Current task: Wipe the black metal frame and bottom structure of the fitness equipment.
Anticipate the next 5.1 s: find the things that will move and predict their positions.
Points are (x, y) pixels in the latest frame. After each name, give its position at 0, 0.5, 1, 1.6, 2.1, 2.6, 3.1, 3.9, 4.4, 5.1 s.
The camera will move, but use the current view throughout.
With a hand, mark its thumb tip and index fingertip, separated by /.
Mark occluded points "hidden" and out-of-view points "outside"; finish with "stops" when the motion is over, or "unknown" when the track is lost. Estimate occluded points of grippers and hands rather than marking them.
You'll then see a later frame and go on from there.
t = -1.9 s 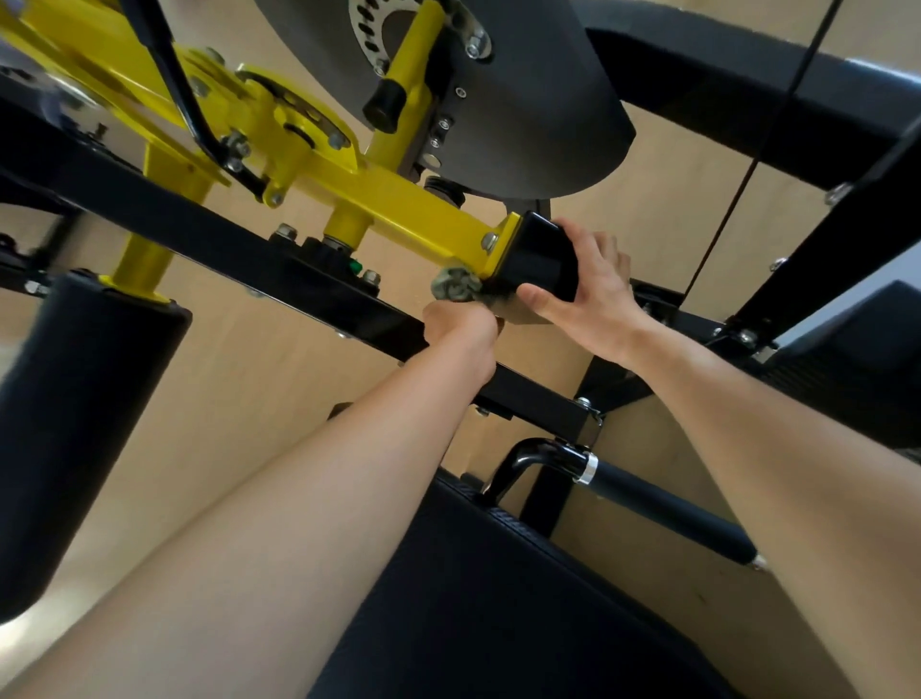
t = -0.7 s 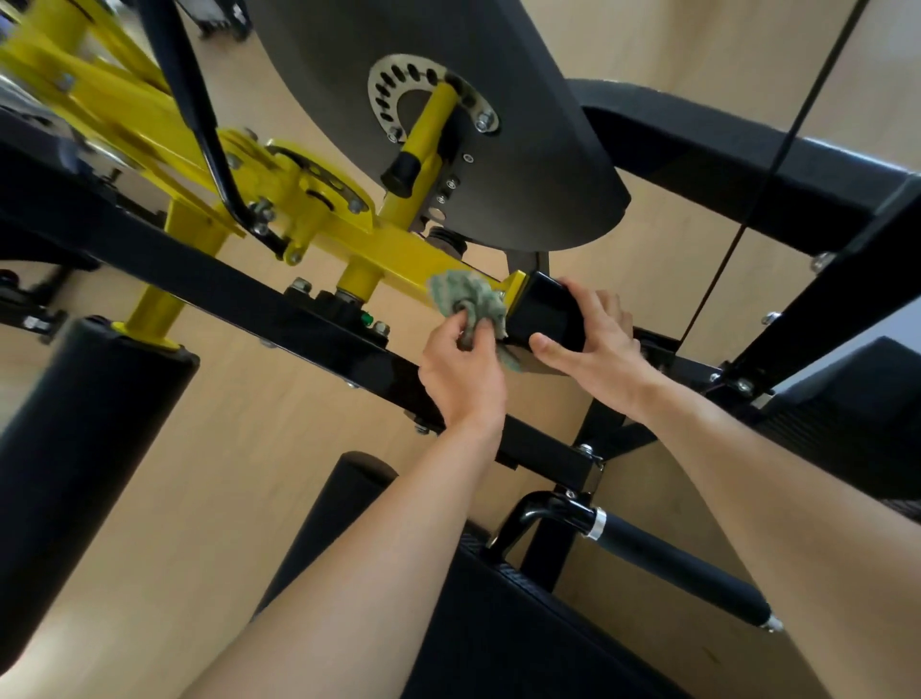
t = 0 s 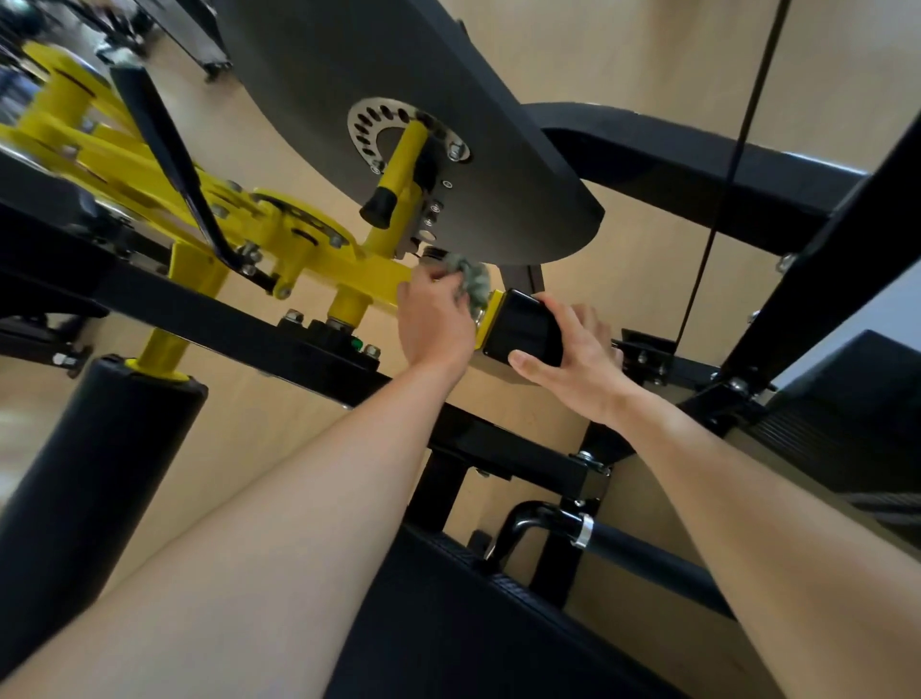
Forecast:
green cleaning cloth: (469, 278) (481, 300) (360, 376) (479, 431) (513, 448) (530, 441) (596, 466) (582, 461) (558, 452) (603, 490)
left hand: (456, 287)/(456, 271) (463, 319)/(468, 302) (378, 406)/(351, 382) (454, 470)/(460, 457) (491, 475)/(499, 456) (507, 436)/(514, 431) (567, 464)/(597, 464) (565, 463)/(569, 459) (544, 451)/(547, 439) (597, 493)/(600, 489)
right hand: (513, 350)/(531, 295) (513, 351)/(531, 295) (511, 402)/(539, 322) (554, 538)/(565, 526) (571, 540)/(578, 546) (618, 559)/(624, 551) (630, 564)/(638, 556) (631, 564)/(635, 557) (633, 567)/(637, 557) (626, 561)/(632, 553)

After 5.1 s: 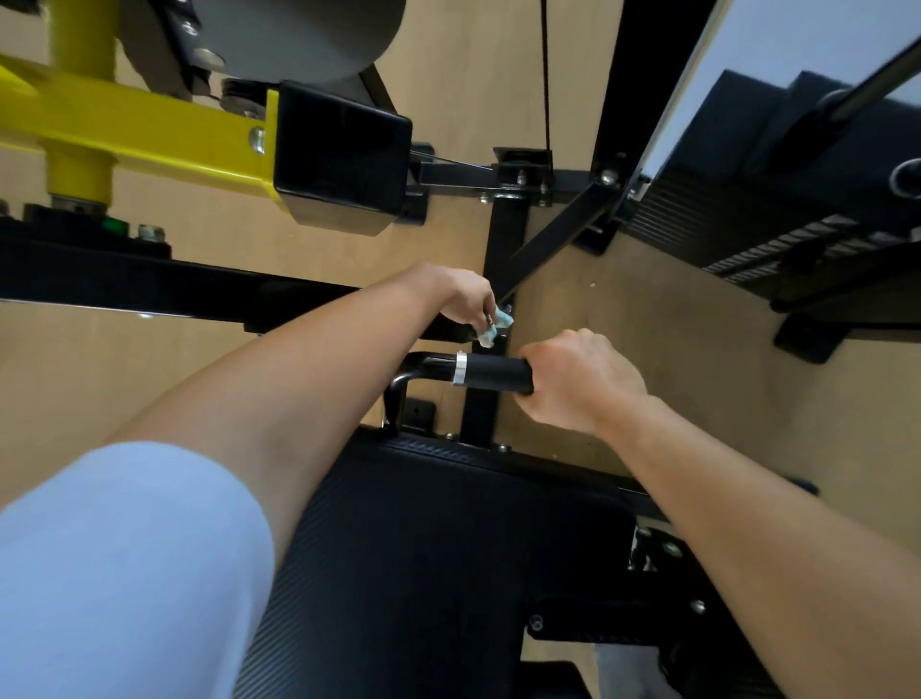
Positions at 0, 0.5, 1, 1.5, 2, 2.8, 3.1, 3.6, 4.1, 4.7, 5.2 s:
green cleaning cloth: (494, 326) (453, 297) (254, 256) (278, 319) (144, 311) outside (114, 326) (74, 323) (38, 322) (233, 338) (318, 352)
left hand: (486, 330)/(491, 325) (432, 301)/(442, 300) (268, 278)/(256, 270) (235, 338)/(239, 326) (140, 333)/(134, 337) (34, 298)/outside (164, 306)/(107, 322) (185, 303)/(82, 298) (176, 302)/(31, 271) (277, 356)/(268, 343) (340, 383)/(347, 365)
right hand: (512, 385)/(518, 375) (517, 386)/(521, 381) (520, 387)/(527, 381) (505, 407)/(499, 372) (395, 400)/(396, 347) (395, 394)/(400, 346) stops

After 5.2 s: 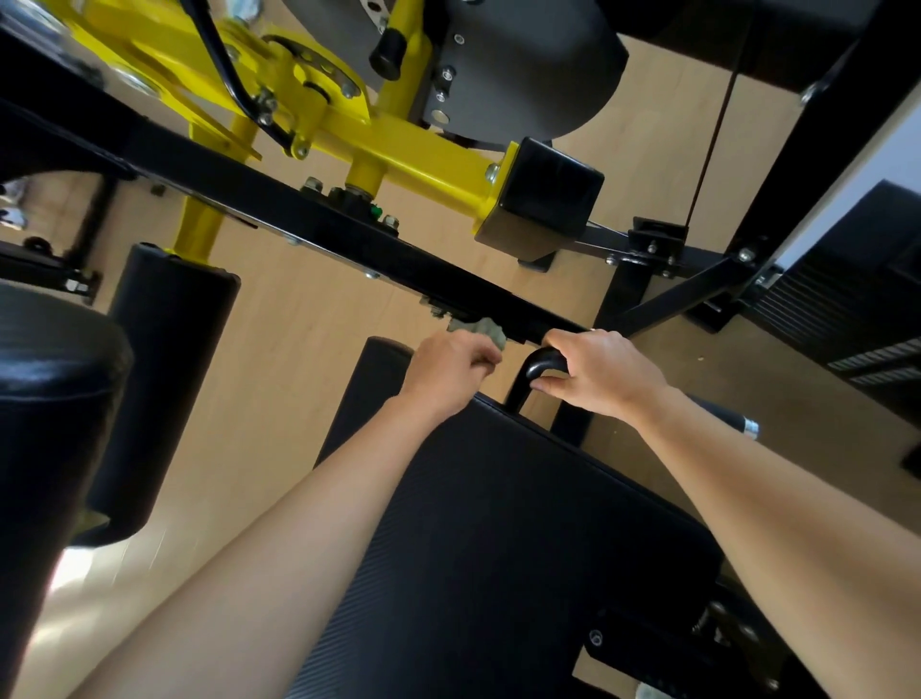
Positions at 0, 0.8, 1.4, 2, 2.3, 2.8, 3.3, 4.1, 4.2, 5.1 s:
green cleaning cloth: (479, 330) (601, 304) (603, 337) (622, 343) (642, 304) (608, 337) (590, 327) (610, 187) (577, 136) (564, 142)
left hand: (489, 357)/(497, 346) (537, 312)/(509, 286) (554, 321)/(516, 300) (561, 317)/(520, 302) (562, 318)/(519, 303) (565, 317)/(520, 306) (564, 316)/(525, 303) (473, 264)/(440, 258) (464, 256)/(430, 256) (461, 255)/(428, 270)
right hand: (533, 379)/(543, 345) (610, 307)/(597, 293) (611, 339)/(601, 331) (629, 351)/(623, 346) (653, 317)/(651, 308) (604, 356)/(604, 337) (600, 355)/(587, 324) (609, 213)/(596, 164) (589, 173)/(569, 120) (572, 150)/(547, 146)

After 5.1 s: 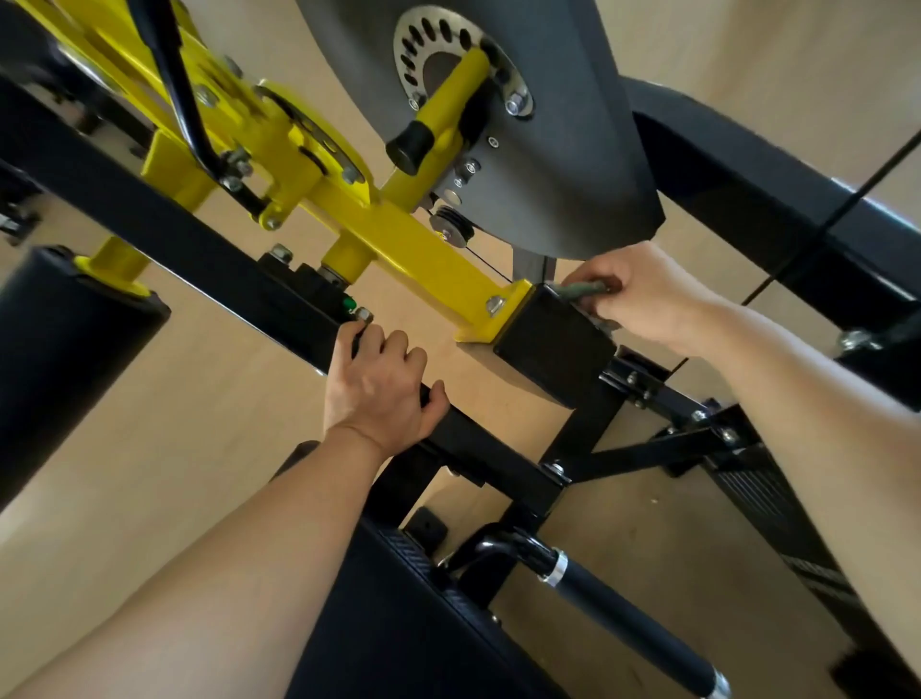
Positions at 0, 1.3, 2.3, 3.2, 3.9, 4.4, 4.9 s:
green cleaning cloth: (583, 293) (609, 337) (582, 298) (594, 297) (545, 298) (517, 314) (531, 319)
left hand: (437, 376)/(394, 378) (569, 387)/(540, 272) (571, 386)/(536, 278) (571, 349)/(584, 278) (527, 307)/(543, 269) (507, 343)/(483, 322) (520, 344)/(510, 306)
right hand: (589, 304)/(562, 290) (624, 349)/(607, 341) (598, 335)/(565, 301) (594, 363)/(554, 321) (567, 333)/(542, 315) (556, 367)/(550, 343) (571, 360)/(562, 343)

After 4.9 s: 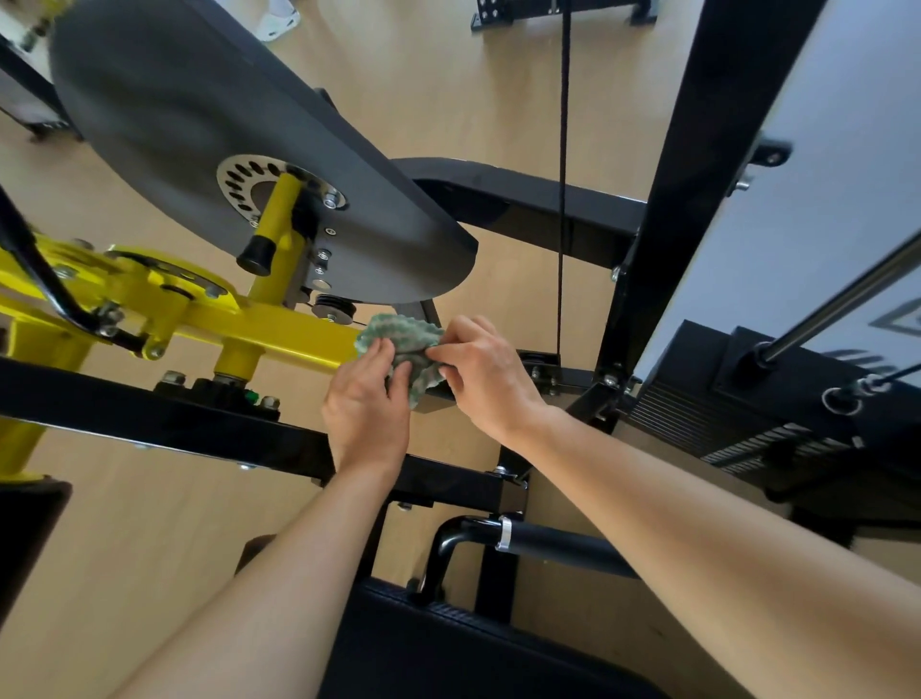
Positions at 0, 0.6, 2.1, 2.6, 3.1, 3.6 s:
green cleaning cloth: (403, 346) (355, 375) hidden hidden hidden outside
left hand: (403, 368)/(384, 343) (318, 379)/(310, 361) unknown
right hand: (445, 364)/(434, 354) (426, 410)/(399, 364) unknown

